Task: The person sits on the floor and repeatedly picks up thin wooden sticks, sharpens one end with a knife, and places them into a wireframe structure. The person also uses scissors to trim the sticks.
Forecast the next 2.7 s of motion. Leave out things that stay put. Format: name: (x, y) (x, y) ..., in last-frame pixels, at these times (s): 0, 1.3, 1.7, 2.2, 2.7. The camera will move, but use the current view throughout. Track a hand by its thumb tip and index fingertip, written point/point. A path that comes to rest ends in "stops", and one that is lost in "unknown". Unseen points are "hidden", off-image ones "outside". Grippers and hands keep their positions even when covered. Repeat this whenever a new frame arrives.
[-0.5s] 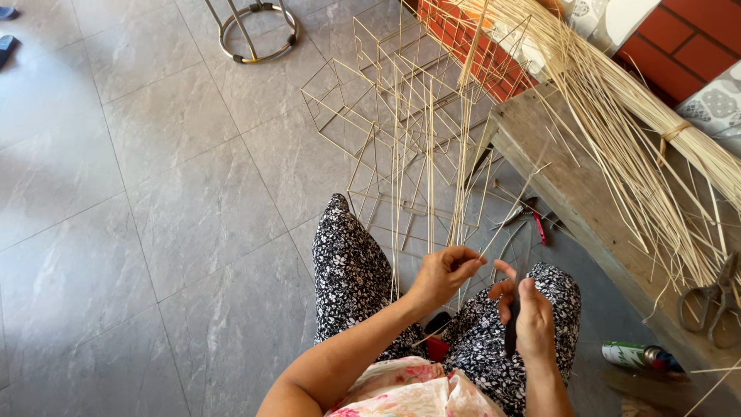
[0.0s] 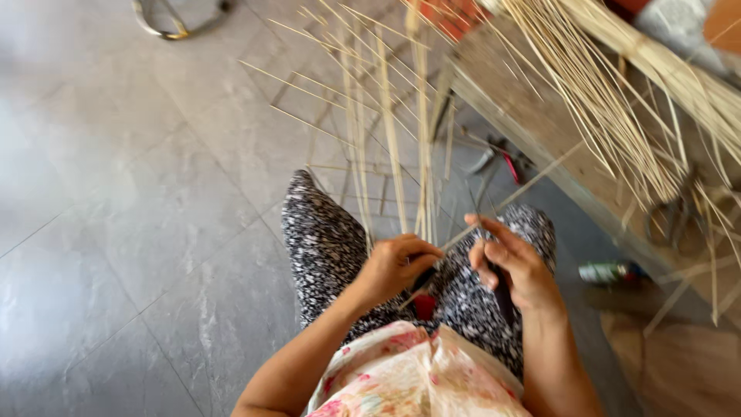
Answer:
black-handled knife: (494, 269) (621, 220) (528, 232) (503, 228) (480, 241)
thin wooden stick: (486, 217) (483, 216) (497, 199) (450, 225) (413, 249)
left hand: (433, 261)/(438, 254) (333, 272)/(340, 261) (438, 233)/(447, 216) (462, 217)/(474, 212) (441, 178)/(455, 181)
right hand: (493, 247)/(472, 221) (634, 205)/(617, 174) (532, 217)/(510, 180) (504, 222)/(493, 180) (481, 227)/(469, 196)

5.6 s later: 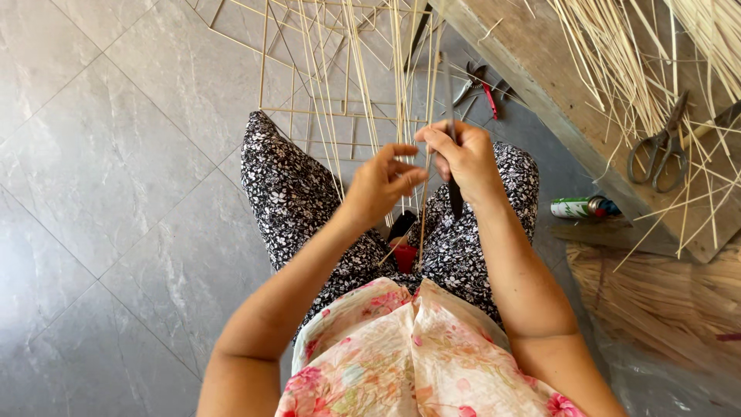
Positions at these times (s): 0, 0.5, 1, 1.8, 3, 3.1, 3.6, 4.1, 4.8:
black-handled knife: (453, 151) (422, 154) (457, 167) (460, 183) (567, 61) (562, 60) (560, 65) (578, 63) (569, 63)
thin wooden stick: (426, 180) (402, 137) hidden hidden hidden hidden hidden hidden hidden
large metal scissors: (663, 145) (663, 145) (663, 145) (663, 145) (663, 145) (663, 145) (663, 145) (663, 145) (680, 134)
left hand: (420, 172)/(414, 153) (383, 146)/(376, 142) (351, 152)/(336, 134) (340, 159)/(338, 146) (342, 166)/(329, 154) (341, 169)/(329, 160) (352, 172)/(343, 160) (348, 161)/(329, 142) (348, 149)/(340, 127)
right hand: (430, 133)/(424, 140) (395, 124)/(389, 116) (440, 142)/(436, 133) (452, 158)/(454, 143) (557, 52)/(567, 33) (552, 49)/(566, 23) (558, 48)/(563, 33) (576, 45)/(580, 31) (645, 163)/(672, 146)

